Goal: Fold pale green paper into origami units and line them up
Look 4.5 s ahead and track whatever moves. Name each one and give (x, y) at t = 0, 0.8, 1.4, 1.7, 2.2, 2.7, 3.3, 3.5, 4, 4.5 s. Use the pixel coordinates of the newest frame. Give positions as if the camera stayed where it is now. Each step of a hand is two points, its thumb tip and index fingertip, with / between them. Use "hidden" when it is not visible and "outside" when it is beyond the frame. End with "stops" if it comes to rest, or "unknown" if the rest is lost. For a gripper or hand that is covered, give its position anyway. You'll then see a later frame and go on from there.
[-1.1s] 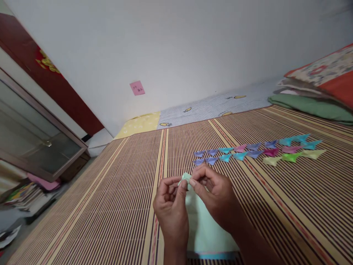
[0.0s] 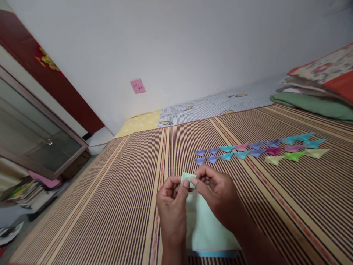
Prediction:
left hand: (187, 179)/(186, 182) (181, 179)/(182, 182) (187, 179)/(187, 182) (188, 179)/(186, 182) (183, 177)/(188, 180) (183, 175)/(187, 178) (181, 176)/(187, 183) (181, 175)/(186, 187) (183, 175)/(190, 182) (179, 175)/(188, 189)

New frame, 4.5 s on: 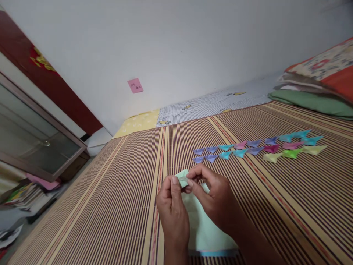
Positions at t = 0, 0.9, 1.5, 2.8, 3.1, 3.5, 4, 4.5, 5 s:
small folded pale green paper: (183, 177) (180, 178) (186, 178) (191, 184) (189, 184) (195, 184) (189, 183) (189, 185) (182, 184)
left hand: (177, 176)/(186, 189) (178, 176)/(181, 184) (183, 180)/(185, 182) (189, 180)/(192, 188) (188, 180)/(189, 183) (190, 179)/(196, 183) (187, 177)/(194, 185) (190, 181)/(196, 187) (183, 180)/(184, 183)
right hand: (189, 179)/(189, 182) (191, 178)/(190, 180) (192, 179)/(193, 186) (190, 176)/(192, 184) (197, 171)/(192, 176) (196, 178)/(196, 184) (195, 175)/(189, 175) (192, 179)/(191, 182) (188, 187)/(183, 188)

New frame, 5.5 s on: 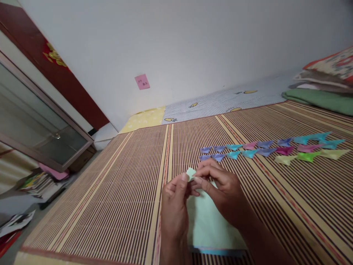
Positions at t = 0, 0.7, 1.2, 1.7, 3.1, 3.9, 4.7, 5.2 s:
small folded pale green paper: (191, 175) (190, 174) (191, 175) (190, 180) (193, 178) (197, 185) stops
left hand: (190, 174)/(196, 179) (192, 174)/(195, 178) (198, 178)/(198, 181) (193, 176)/(194, 186) (199, 180)/(201, 183) (197, 178)/(205, 195) (196, 179)/(203, 198) (203, 185)/(204, 197)
right hand: (197, 177)/(197, 183) (198, 175)/(198, 179) (199, 177)/(199, 183) (196, 184)/(198, 191) (201, 178)/(201, 186) (204, 185)/(209, 193) stops

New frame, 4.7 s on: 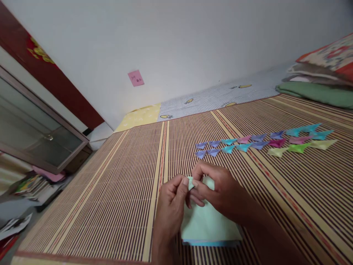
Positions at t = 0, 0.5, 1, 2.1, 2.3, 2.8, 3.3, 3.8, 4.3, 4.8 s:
small folded pale green paper: (191, 183) (190, 182) (190, 180) (187, 176) (188, 175) (188, 176) (187, 178) outside hidden hidden
left hand: (189, 176)/(197, 194) (196, 180)/(198, 193) (195, 178)/(199, 189) (191, 173)/(195, 186) (191, 173)/(195, 185) (191, 173)/(195, 185) (189, 178)/(194, 190) unknown
right hand: (195, 180)/(199, 187) (195, 181)/(200, 187) (194, 178)/(198, 186) (191, 172)/(195, 179) (190, 174)/(197, 179) (190, 175)/(195, 180) (190, 178)/(198, 186) unknown

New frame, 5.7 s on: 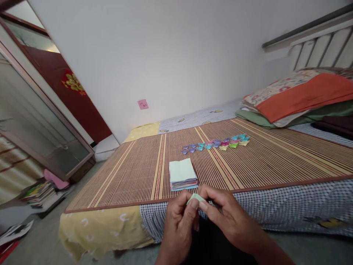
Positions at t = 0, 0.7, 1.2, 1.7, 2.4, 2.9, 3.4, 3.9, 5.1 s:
left hand: (195, 197)/(198, 214) (188, 192)/(192, 192) (196, 197)/(196, 199) (199, 195)/(197, 196) (193, 191)/(201, 191) (197, 194)/(202, 188) (193, 198)/(199, 188) (189, 194)/(198, 188) (195, 194)/(203, 192)
right hand: (198, 200)/(205, 215) (203, 195)/(205, 206) (203, 198)/(203, 206) (199, 194)/(193, 197) (204, 192)/(198, 197) (202, 194)/(198, 196) (205, 190)/(200, 194) (208, 189)/(200, 194) (204, 193)/(201, 201)

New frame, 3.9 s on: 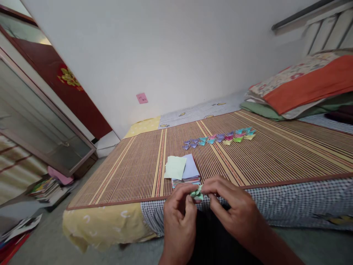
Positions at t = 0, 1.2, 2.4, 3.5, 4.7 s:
small folded pale green paper: (197, 194) (200, 199) (201, 198) (206, 203) (203, 194)
left hand: (191, 195)/(201, 188) (197, 195)/(206, 193) (198, 195)/(201, 200) (201, 194)/(206, 200) (201, 193)/(204, 200)
right hand: (212, 190)/(204, 196) (208, 194)/(204, 203) (208, 198)/(207, 207) (212, 194)/(212, 204) (213, 193)/(211, 194)

